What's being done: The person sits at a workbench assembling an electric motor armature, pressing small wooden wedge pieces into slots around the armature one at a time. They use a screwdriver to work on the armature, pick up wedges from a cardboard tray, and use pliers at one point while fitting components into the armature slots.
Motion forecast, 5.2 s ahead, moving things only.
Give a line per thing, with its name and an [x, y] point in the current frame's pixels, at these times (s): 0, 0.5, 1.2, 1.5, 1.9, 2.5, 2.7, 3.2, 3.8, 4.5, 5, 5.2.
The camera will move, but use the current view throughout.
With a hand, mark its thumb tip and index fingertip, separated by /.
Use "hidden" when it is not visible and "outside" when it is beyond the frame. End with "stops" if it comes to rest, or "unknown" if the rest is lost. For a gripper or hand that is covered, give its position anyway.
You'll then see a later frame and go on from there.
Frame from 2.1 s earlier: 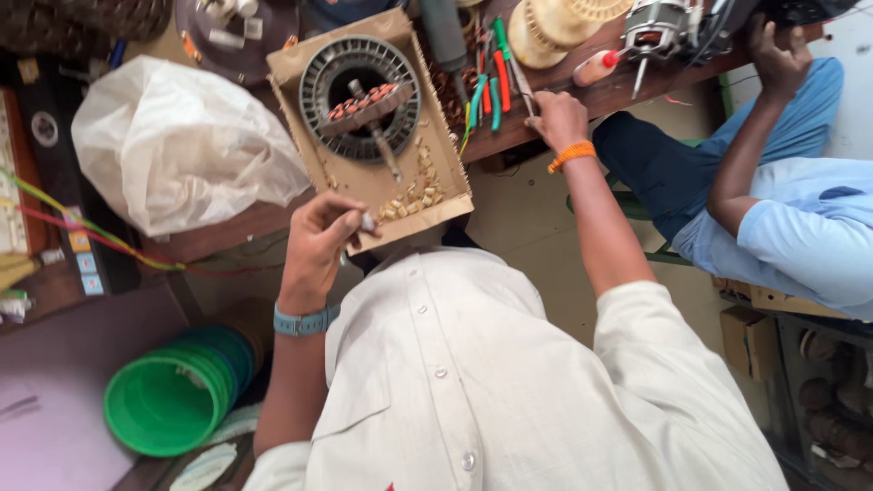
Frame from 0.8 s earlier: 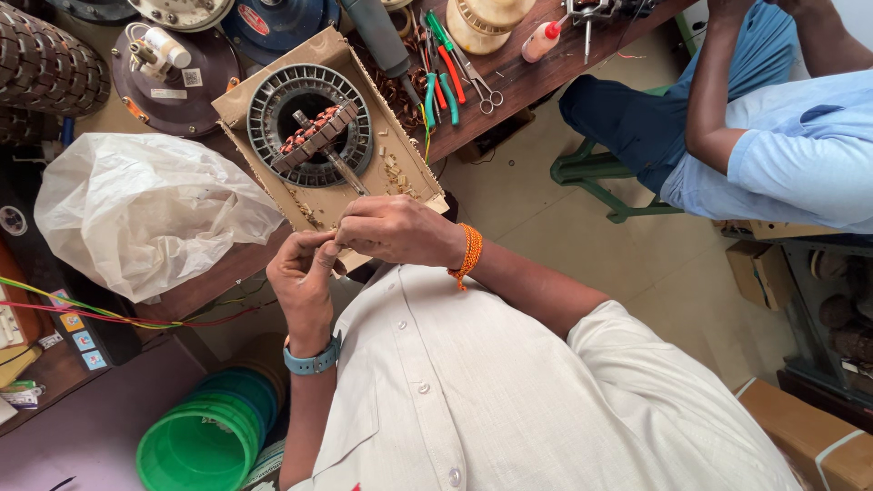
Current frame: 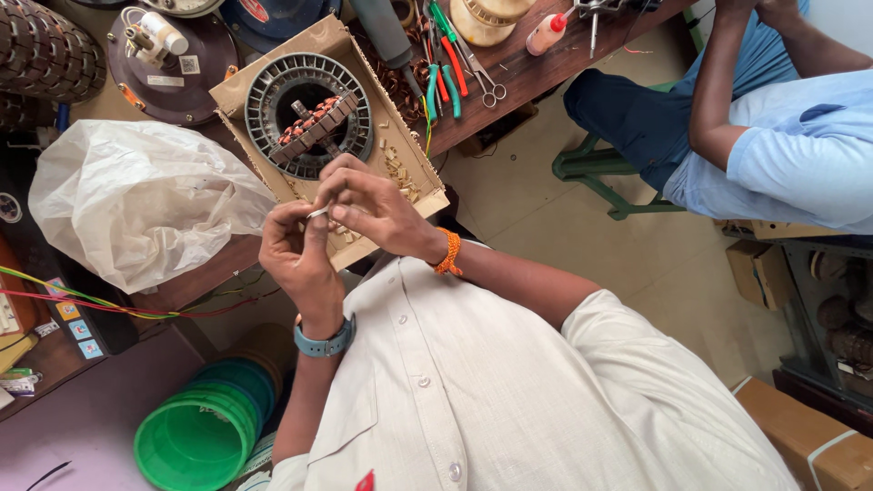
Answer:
copper-wound motor armature with shaft: [315, 130] [315, 130] [315, 130] [315, 130] [315, 130] [315, 130] [315, 130] [316, 122] [296, 96] [295, 88] [298, 94] [299, 102]
small white insulation piece: [319, 213] [320, 209] [317, 229] [316, 233] [327, 237] [355, 250] [360, 238] [386, 137] [318, 114] [310, 75] [312, 91] [312, 95]
left hand: [325, 211]/[313, 207] [317, 212]/[314, 210] [310, 231]/[309, 232] [312, 234]/[305, 235] [319, 234]/[317, 231] [358, 255]/[343, 245] [355, 236]/[347, 233] [346, 146]/[315, 105] [308, 105]/[280, 59] [317, 93]/[294, 69] [320, 104]/[299, 73] [315, 102]/[304, 66]
right hand: [333, 215]/[328, 206] [328, 209]/[321, 196] [330, 242]/[326, 227] [325, 237]/[320, 221] [335, 245]/[330, 227] [364, 241]/[365, 237] [370, 224]/[372, 222] [392, 135]/[392, 128] [324, 108]/[324, 106] [317, 71]/[318, 65] [323, 85]/[316, 81] [322, 90]/[316, 85]

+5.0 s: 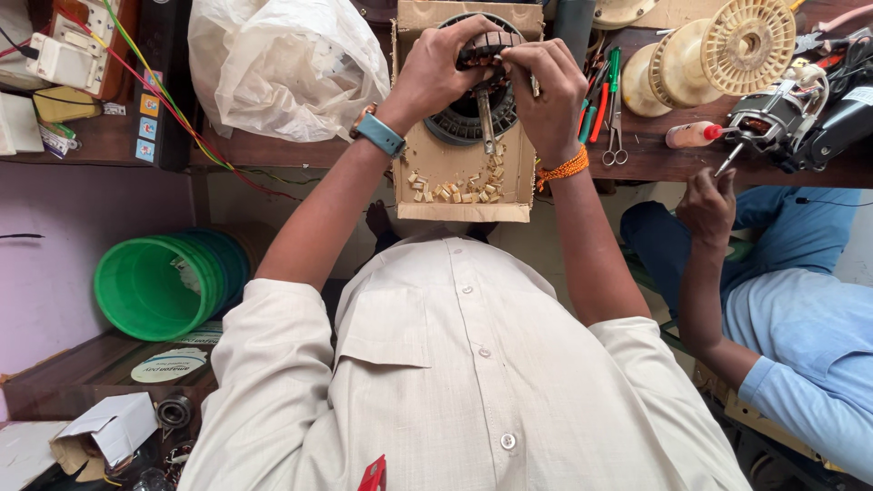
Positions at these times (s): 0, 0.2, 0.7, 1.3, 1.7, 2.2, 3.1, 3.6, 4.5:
copper-wound motor armature with shaft: [487, 52] [485, 58] [489, 58] [480, 49] [484, 58] [481, 95] [487, 104] [485, 100] [490, 96]
left hand: [492, 71]/[494, 35] [493, 67]/[505, 32] [489, 83]/[491, 61] [492, 77]/[491, 58] [491, 83]/[494, 60] [485, 125]/[493, 71] [492, 115]/[473, 90] [493, 114]/[476, 90] [493, 120]/[487, 89]
right hand: [510, 58]/[510, 51] [507, 62]/[508, 54] [504, 71]/[507, 64] [509, 70]/[497, 58] [503, 83]/[488, 62] [492, 110]/[506, 70] [493, 116]/[499, 80] [502, 121]/[512, 58] [509, 116]/[514, 57]

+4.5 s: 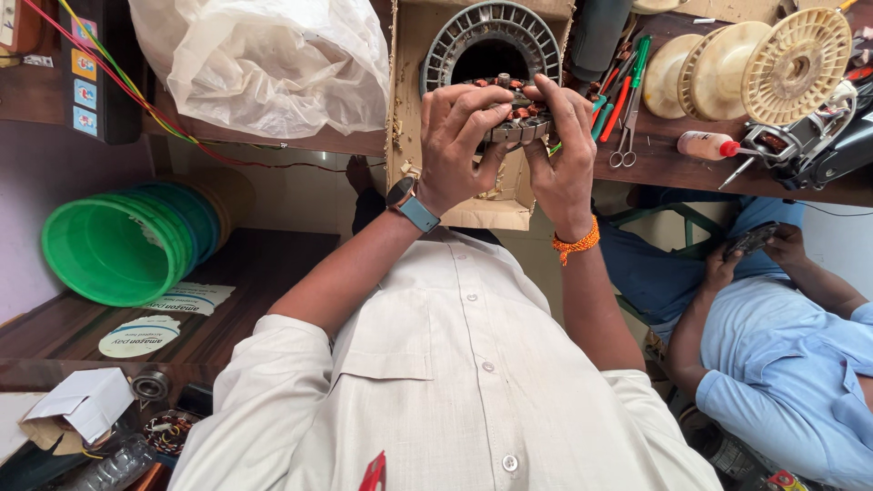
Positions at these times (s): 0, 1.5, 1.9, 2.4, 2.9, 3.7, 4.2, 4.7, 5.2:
copper-wound motor armature with shaft: [507, 123] [494, 116] [499, 112] [498, 114] [494, 116] [495, 114] [499, 111] [500, 115] [496, 109]
green-handled screwdriver: [641, 65] [641, 65] [634, 59] [637, 84] [622, 186] [567, 186] [628, 150] [604, 126] [569, 127]
left hand: [505, 137]/[504, 110] [487, 137]/[491, 92] [508, 127]/[494, 98] [507, 133]/[504, 100] [494, 135]/[506, 104] [496, 127]/[491, 103] [516, 129]/[505, 99] stops
right hand: [523, 134]/[540, 75] [622, 139]/[620, 130] [621, 64]/[654, 37] [626, 80]/[648, 72] [594, 166]/[639, 163] [529, 157]/[546, 150] [591, 137]/[609, 114] [564, 122]/[582, 102] [536, 118]/[552, 104]

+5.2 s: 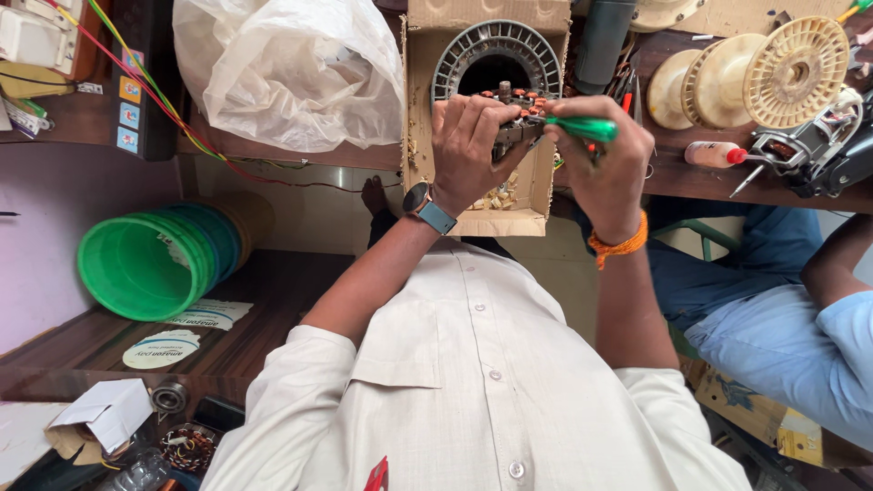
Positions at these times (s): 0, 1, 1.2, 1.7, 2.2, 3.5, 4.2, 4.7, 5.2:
copper-wound motor armature with shaft: [507, 119] [522, 136] [524, 138] [540, 137] [530, 137] [533, 139] [531, 128] [513, 135] [500, 130]
green-handled screwdriver: [576, 125] [609, 155] [600, 157] [569, 171] [554, 178] [651, 124] [638, 97] stops
left hand: [530, 136]/[513, 107] [502, 140]/[532, 106] [508, 144]/[536, 108] [490, 131]/[539, 100] [502, 131]/[539, 91] [503, 141]/[511, 106] [489, 128]/[519, 102] [494, 131]/[520, 104] [501, 125]/[522, 106]
right hand: [545, 123]/[560, 109] [582, 148]/[597, 136] [573, 150]/[589, 136] [539, 155]/[557, 148] [531, 160]/[548, 155] [663, 107]/[659, 105] [629, 108]/[628, 94] [517, 142]/[518, 95] [510, 140]/[513, 90]

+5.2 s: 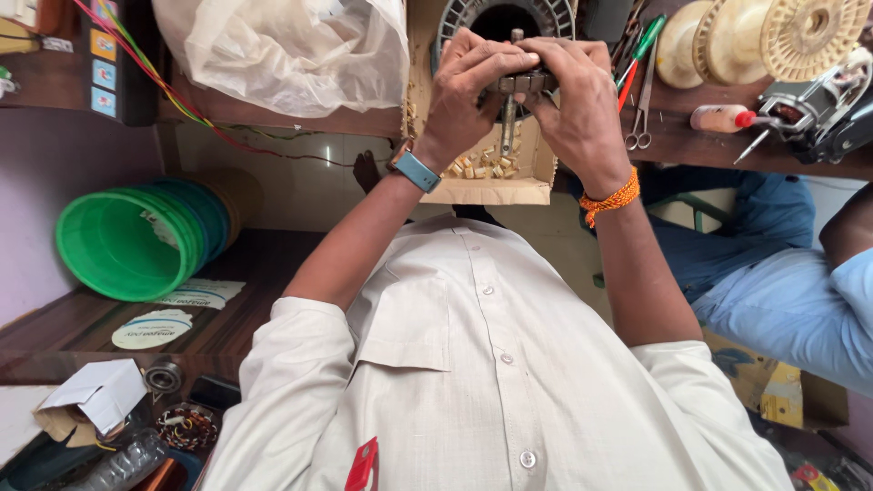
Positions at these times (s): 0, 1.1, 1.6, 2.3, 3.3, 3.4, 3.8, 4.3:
steel scissors: [642, 109] [642, 109] [641, 127] [658, 189] [540, 192] [587, 183] [633, 110] [634, 118]
small white insulation piece: hidden hidden hidden [473, 92] [530, 110] [529, 97] [473, 158] [508, 175]
left hand: [508, 81]/[533, 57] outside [301, 13]/outside [459, 85]/[467, 73] [530, 98]/[534, 96] [522, 92]/[530, 80] [463, 154]/[472, 149] [493, 172]/[496, 169]
right hand: [519, 96]/[524, 39] [660, 204]/[651, 199] [624, 148]/[639, 123] [581, 234]/[587, 188] [518, 230]/[510, 202] [551, 203]/[544, 178] [613, 137]/[640, 129] [509, 184]/[515, 162]

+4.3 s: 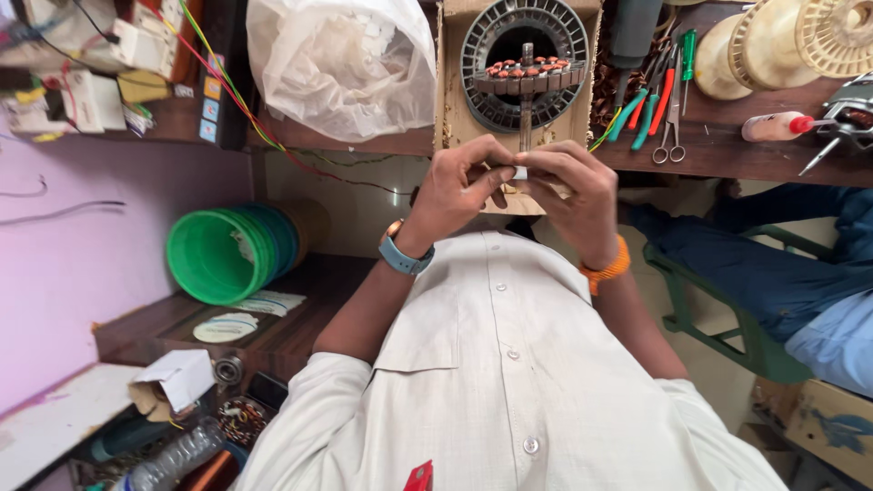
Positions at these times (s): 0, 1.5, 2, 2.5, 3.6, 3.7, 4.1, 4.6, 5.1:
small white insulation piece: [520, 170] [518, 166] [508, 171] [496, 193] [488, 179] [487, 181] [483, 186] [495, 207] [663, 318]
left hand: [506, 169]/[510, 167] [512, 175]/[512, 163] [509, 170]/[516, 164] [488, 186]/[492, 182] [484, 175]/[483, 173] [485, 179]/[483, 175] [477, 192]/[484, 177] [487, 208]/[492, 202] [517, 117]/[515, 69]
right hand: [522, 180]/[524, 157] [525, 164]/[523, 160] [511, 174]/[515, 155] [502, 201]/[509, 197] [496, 182]/[503, 168] [494, 184]/[503, 175] [491, 192]/[490, 180] [506, 203]/[503, 204] [666, 293]/[659, 300]

